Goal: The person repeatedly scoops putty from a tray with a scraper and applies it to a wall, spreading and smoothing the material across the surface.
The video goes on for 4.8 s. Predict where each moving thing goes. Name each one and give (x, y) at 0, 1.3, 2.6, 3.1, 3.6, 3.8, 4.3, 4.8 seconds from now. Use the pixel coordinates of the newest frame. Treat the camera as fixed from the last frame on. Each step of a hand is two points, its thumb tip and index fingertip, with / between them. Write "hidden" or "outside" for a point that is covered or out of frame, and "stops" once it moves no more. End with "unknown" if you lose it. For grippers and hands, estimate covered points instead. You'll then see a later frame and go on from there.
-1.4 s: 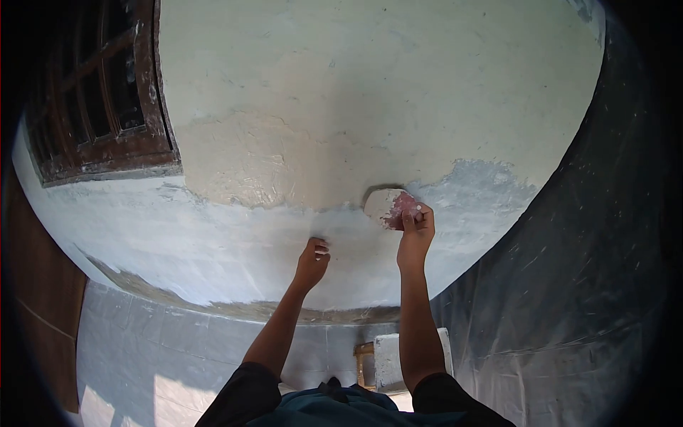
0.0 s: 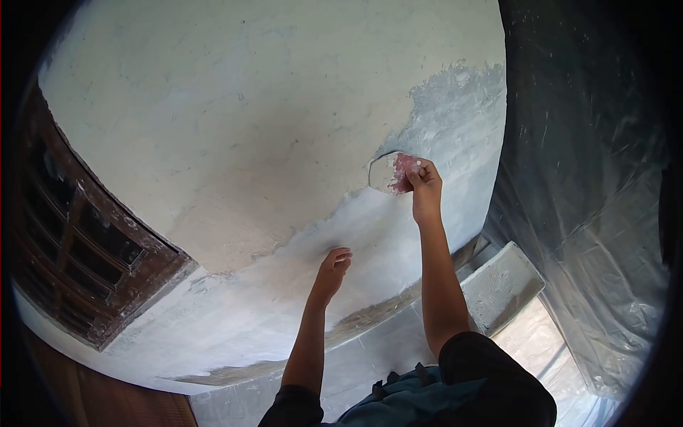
putty-covered red scraper: (394, 174) (388, 175) (408, 173) (472, 246) (503, 295) (517, 287) (517, 272) (516, 274)
left hand: (347, 260)/(349, 250) (349, 254)/(347, 243) (358, 257)/(355, 247) (443, 280)/(443, 274) (469, 311)/(466, 307) (472, 311)/(470, 307) (469, 315)/(469, 310) (464, 319)/(461, 318)
right hand: (405, 170)/(405, 161) (408, 169)/(408, 161) (422, 170)/(422, 162) (485, 246)/(484, 242) (511, 296)/(509, 296) (526, 285)/(526, 283) (523, 271)/(523, 268) (521, 272)/(520, 268)

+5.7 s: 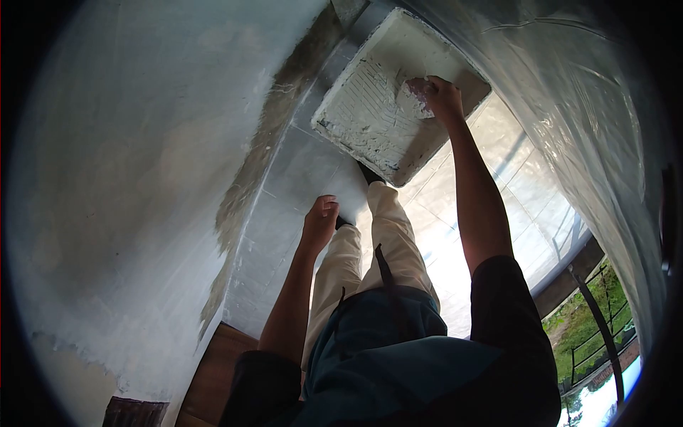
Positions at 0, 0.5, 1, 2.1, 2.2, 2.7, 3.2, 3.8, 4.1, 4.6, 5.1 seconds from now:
putty-covered red scraper: (415, 97) (354, 129) (87, 266) hidden hidden hidden hidden hidden hidden hidden hidden
left hand: (336, 206)/(333, 200) (309, 212)/(304, 203) (165, 269)/(158, 252) (120, 285)/(114, 270) (120, 282)/(115, 266) (125, 276)/(122, 258) (103, 300)/(96, 282) (95, 282)/(94, 271) stops
right hand: (426, 86)/(427, 76) (371, 118)/(367, 115) (90, 270)/(80, 249) (38, 304)/(35, 316) (36, 297)/(33, 307) (31, 290)/(30, 298) unknown

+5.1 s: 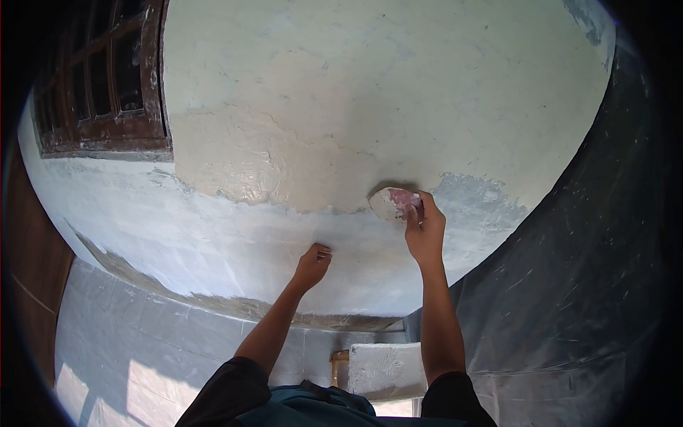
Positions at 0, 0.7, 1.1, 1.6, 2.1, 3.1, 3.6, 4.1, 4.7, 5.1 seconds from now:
putty-covered red scraper: (395, 203) (393, 207) (414, 210) (392, 211) (395, 219) (402, 219) (400, 212) (423, 276) (424, 365) (413, 369)
left hand: (329, 255)/(327, 252) (331, 258)/(327, 252) (327, 260)/(328, 254) (321, 259)/(323, 255) (312, 261)/(315, 257) (306, 258)/(313, 251) (316, 250)/(320, 242) (364, 294)/(364, 283) (372, 355)/(372, 349) (363, 368)/(360, 365)
right hand: (413, 208)/(414, 192) (409, 214)/(413, 206) (422, 215)/(427, 207) (404, 216)/(406, 210) (407, 224)/(411, 218) (412, 226)/(416, 221) (414, 220)/(417, 216) (431, 283)/(434, 280) (431, 371)/(431, 368) (418, 372)/(419, 369)

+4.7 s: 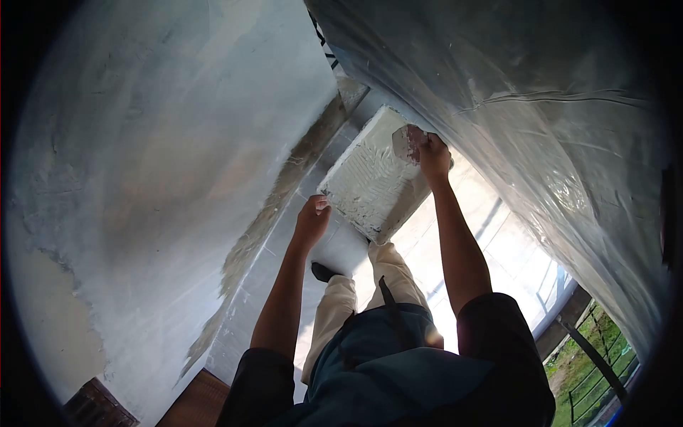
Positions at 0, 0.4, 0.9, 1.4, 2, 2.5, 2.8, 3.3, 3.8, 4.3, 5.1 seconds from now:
putty-covered red scraper: (409, 143) (405, 150) (405, 152) (401, 150) (394, 159) (362, 191) (285, 180) (46, 283) (50, 227) (62, 202) (24, 275)
left hand: (329, 208)/(323, 197) (343, 221)/(339, 216) (339, 228)/(335, 225) (330, 244)/(327, 239) (334, 250)/(331, 246) (311, 251)/(307, 244) (260, 241)/(255, 234) (155, 272)/(155, 253) (148, 283)/(149, 266) (156, 277)/(161, 262) (131, 255)/(129, 242)
right hand: (425, 144)/(423, 137) (414, 150)/(412, 143) (414, 151)/(411, 145) (412, 146)/(410, 142) (405, 151)/(406, 147) (371, 186)/(365, 179) (297, 172)/(290, 165) (64, 288)/(43, 280) (80, 234)/(62, 255) (85, 219)/(69, 226) unknown

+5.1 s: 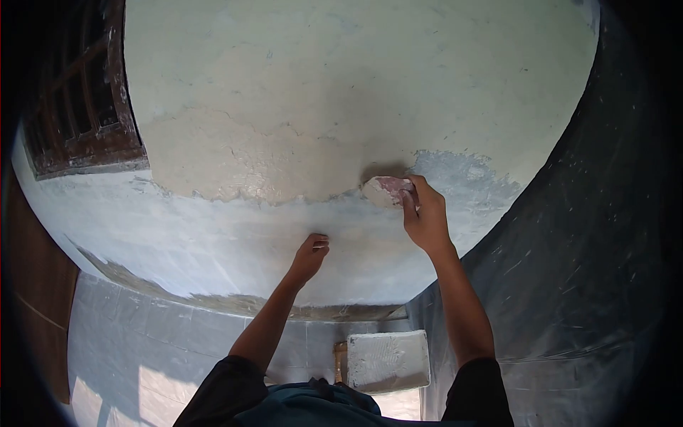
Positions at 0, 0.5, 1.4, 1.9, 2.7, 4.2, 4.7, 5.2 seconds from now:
putty-covered red scraper: (388, 191) (393, 183) (384, 181) (395, 181) (400, 170) (395, 190) (416, 189) (421, 191)
right hand: (407, 195)/(407, 179) (413, 185)/(413, 170) (408, 183)/(410, 167) (413, 186)/(418, 174) (416, 178)/(423, 165) (409, 198)/(416, 189) (427, 194)/(436, 187) (431, 199)/(439, 194)

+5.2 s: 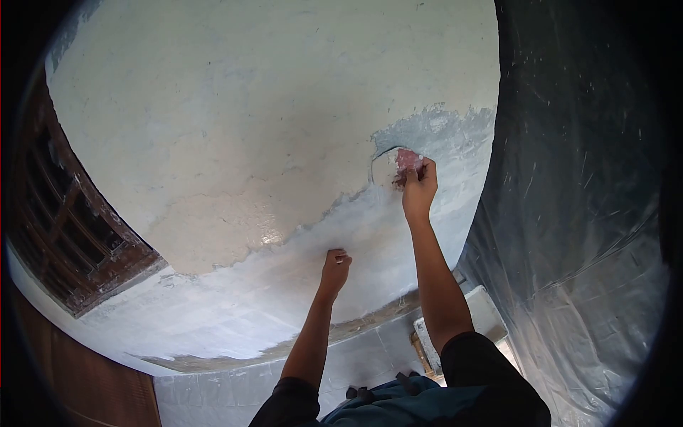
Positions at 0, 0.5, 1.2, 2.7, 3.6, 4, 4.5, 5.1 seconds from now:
putty-covered red scraper: (397, 168) (375, 178) (391, 175) (482, 317) (477, 321) (478, 324) (480, 320) (476, 324)
left hand: (349, 258)/(343, 252) (351, 259)/(344, 251) (360, 267)/(355, 259) (440, 345)/(436, 340) (422, 354)/(420, 350) (418, 359)/(415, 357) stops
right hand: (410, 169)/(414, 161) (394, 176)/(396, 170) (404, 174)/(405, 169) (487, 318)/(490, 313) (484, 321)/(485, 317) stops

